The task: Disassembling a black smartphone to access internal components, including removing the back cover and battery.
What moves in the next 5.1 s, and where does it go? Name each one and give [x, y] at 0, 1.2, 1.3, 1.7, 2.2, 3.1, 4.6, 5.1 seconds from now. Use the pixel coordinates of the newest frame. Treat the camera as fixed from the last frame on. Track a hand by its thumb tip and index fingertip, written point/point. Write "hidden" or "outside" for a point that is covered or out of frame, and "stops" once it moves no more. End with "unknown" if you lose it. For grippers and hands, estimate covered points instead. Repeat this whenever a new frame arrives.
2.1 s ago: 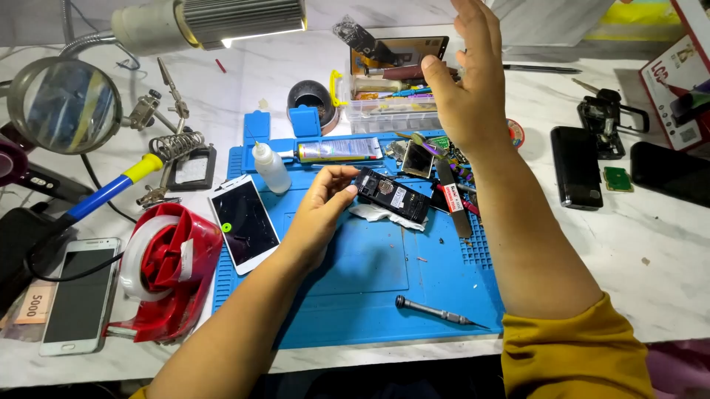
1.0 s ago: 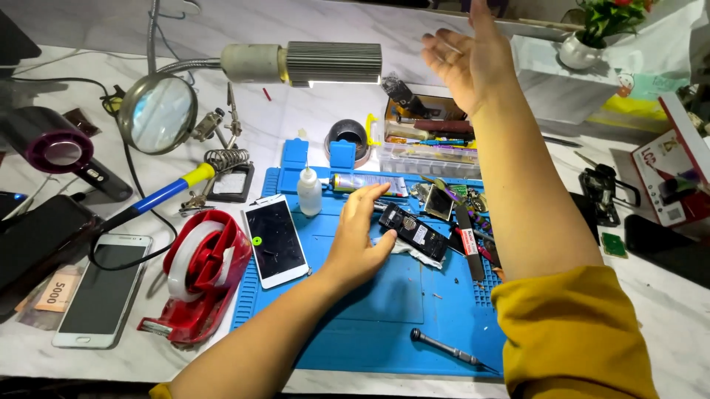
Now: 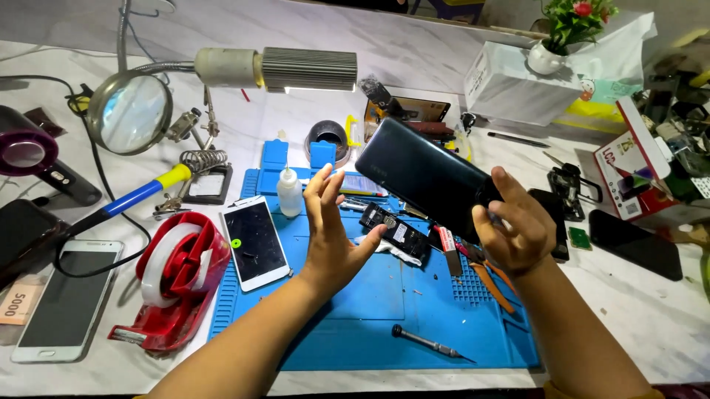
large dark blue smartphone: [427, 177] [422, 243] [423, 246] [427, 251] [423, 242] [419, 258] [430, 268] [429, 270]
left hand: [383, 224]/[340, 171] [385, 259]/[404, 213] [390, 259]/[407, 216] [417, 287]/[416, 222] [406, 253]/[432, 239] [407, 247]/[422, 241] [421, 312]/[418, 234] [417, 314]/[405, 230]
right hand: [475, 202]/[474, 211] [462, 236]/[469, 248] [461, 241]/[464, 248] [452, 241]/[465, 221] [451, 244]/[463, 196] [426, 275]/[457, 183] [463, 251]/[447, 200] [463, 252]/[447, 202]

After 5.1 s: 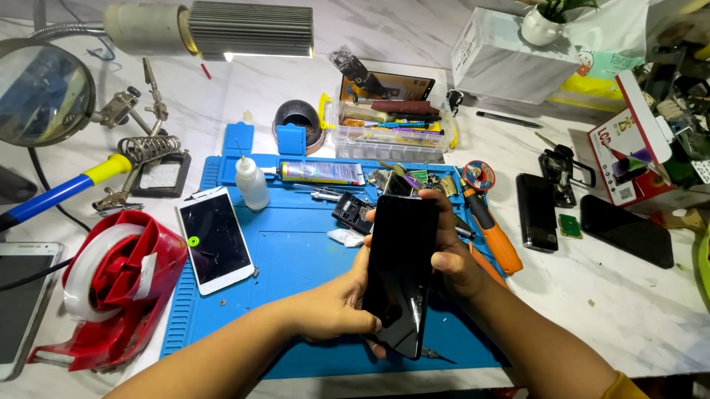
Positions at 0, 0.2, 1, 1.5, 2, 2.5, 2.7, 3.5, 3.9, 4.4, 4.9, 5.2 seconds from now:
large dark blue smartphone: [399, 275] [401, 276] [399, 277] [399, 275] [401, 270] [400, 271] [400, 272] [400, 274] [401, 275] [373, 263] [388, 252] [391, 257]
left hand: [386, 324]/[376, 226] [385, 329]/[384, 235] [393, 327]/[387, 232] [393, 327]/[390, 233] [392, 325]/[385, 232] [391, 325]/[386, 233] [390, 325]/[390, 235] [391, 326]/[389, 235] [391, 327]/[383, 232] [358, 246]/[380, 317] [367, 243]/[404, 265] [371, 263]/[403, 247]
right hand: [434, 258]/[418, 199] [436, 260]/[419, 201] [433, 264]/[417, 203] [430, 264]/[417, 201] [430, 260]/[417, 200] [428, 261]/[416, 199] [428, 260]/[416, 199] [431, 262]/[416, 200] [429, 264]/[417, 202] [398, 244]/[405, 197] [434, 200]/[423, 197] [438, 216]/[428, 202]

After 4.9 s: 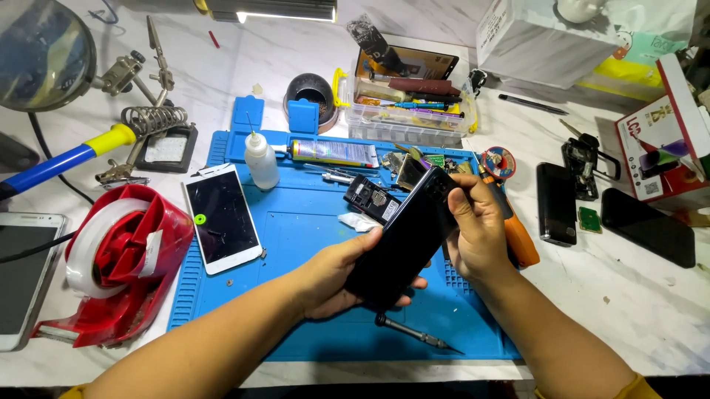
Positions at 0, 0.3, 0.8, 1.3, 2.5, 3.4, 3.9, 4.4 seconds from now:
large dark blue smartphone: [404, 238] [408, 243] [380, 242] [410, 253] [411, 258] [411, 255] [411, 254] [457, 227]
left hand: [384, 228]/[421, 253] [389, 250]/[420, 233] [352, 212]/[413, 226] [413, 292]/[426, 259] [371, 266]/[400, 233] [371, 262]/[399, 226] [370, 261]/[397, 226] [385, 248]/[393, 221]
right hand: [456, 185]/[443, 181] [461, 203]/[450, 187] [400, 224]/[415, 176] [411, 257]/[418, 202] [440, 224]/[453, 198] [449, 213]/[448, 192] [438, 215]/[446, 178] [499, 203]/[494, 187]

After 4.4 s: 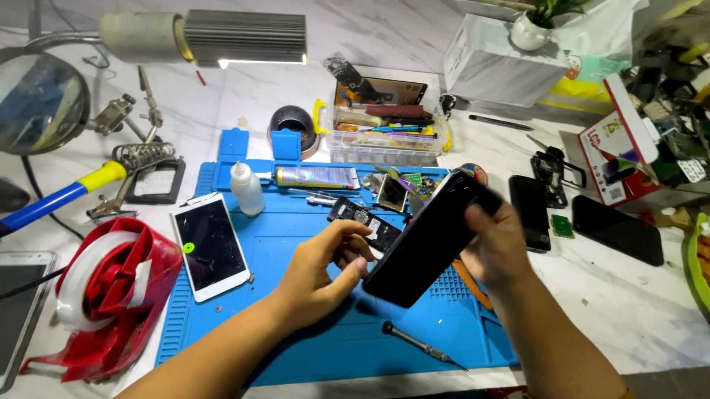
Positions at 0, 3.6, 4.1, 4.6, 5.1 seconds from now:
gray precision screwdriver: [423, 345] [366, 310] [346, 287] [332, 296] [311, 275]
left hand: [363, 262]/[370, 236] [352, 264]/[337, 281] [334, 242]/[324, 256] [334, 253]/[329, 255] [319, 222]/[313, 238]

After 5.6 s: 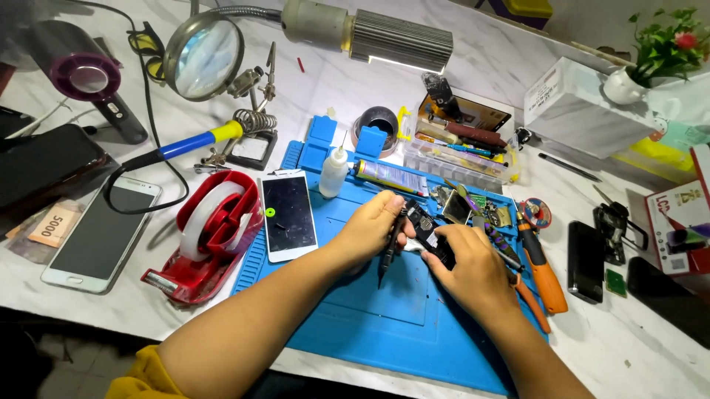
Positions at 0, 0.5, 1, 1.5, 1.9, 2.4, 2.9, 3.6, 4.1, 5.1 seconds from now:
small black phone with open back: [428, 233] [470, 224] [445, 234] [444, 226] [423, 208] [421, 208] [414, 204] [427, 222] [433, 246] [431, 242]
gray precision screwdriver: [390, 246] [430, 271] [430, 271] [430, 271] [426, 254] [442, 246] [447, 256] [447, 256] hidden hidden
flat metal pry tool with red and white label: [485, 250] [485, 250] [485, 250] [485, 250] [485, 250] [485, 250] [495, 249] [514, 246] [494, 235] [502, 271]
left hand: [401, 197]/[406, 217] [427, 229]/[421, 207] [444, 244]/[428, 203] [448, 236]/[436, 206] [426, 214]/[413, 186] [426, 211]/[411, 185] [418, 204]/[404, 182] [433, 222]/[416, 200] [438, 247]/[414, 222] [435, 246]/[414, 223]
right hand: [428, 255]/[437, 232] [489, 233]/[486, 227] [477, 256]/[457, 242] [452, 271]/[467, 233] [418, 292]/[425, 280] [459, 262]/[459, 254] [481, 251]/[486, 233] [530, 231]/[524, 232] [486, 239]/[500, 238] [469, 261]/[473, 266]

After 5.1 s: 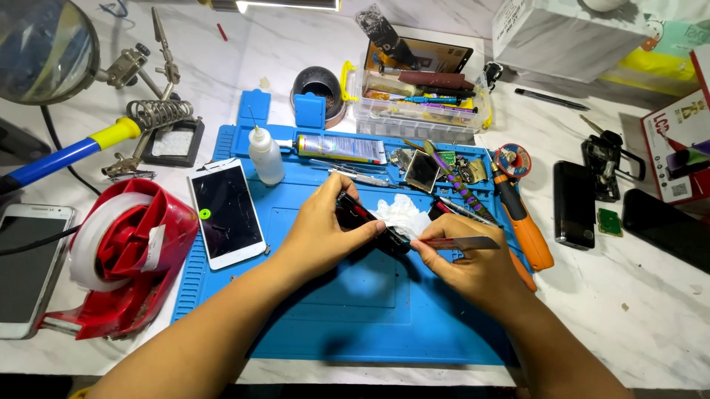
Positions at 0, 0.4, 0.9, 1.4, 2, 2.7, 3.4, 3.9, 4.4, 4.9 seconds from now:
small black phone with open back: [373, 223] [369, 223] [370, 221] [370, 223] [371, 222] [372, 220] [367, 217] [364, 221] [407, 255] [407, 258]
flat metal pry tool with red and white label: [455, 244] [435, 255] [450, 242] [445, 240] [460, 232] [456, 237] [435, 266] [449, 229] [463, 253] [463, 261]
left hand: [379, 226]/[353, 203] [378, 226]/[350, 203] [377, 224]/[349, 202] [377, 224]/[350, 201] [377, 223]/[352, 202] [382, 223]/[355, 198] [374, 211]/[347, 189] [374, 221]/[350, 194] [390, 242]/[390, 228] [391, 249]/[392, 235]
right hand: [414, 239]/[418, 244] [405, 244]/[414, 255] [409, 235]/[414, 242] [404, 238]/[414, 244] [407, 234]/[416, 234] [407, 234]/[411, 234] [402, 249]/[407, 252] [413, 230]/[418, 230] [422, 242]/[427, 239] [421, 249]/[420, 247]

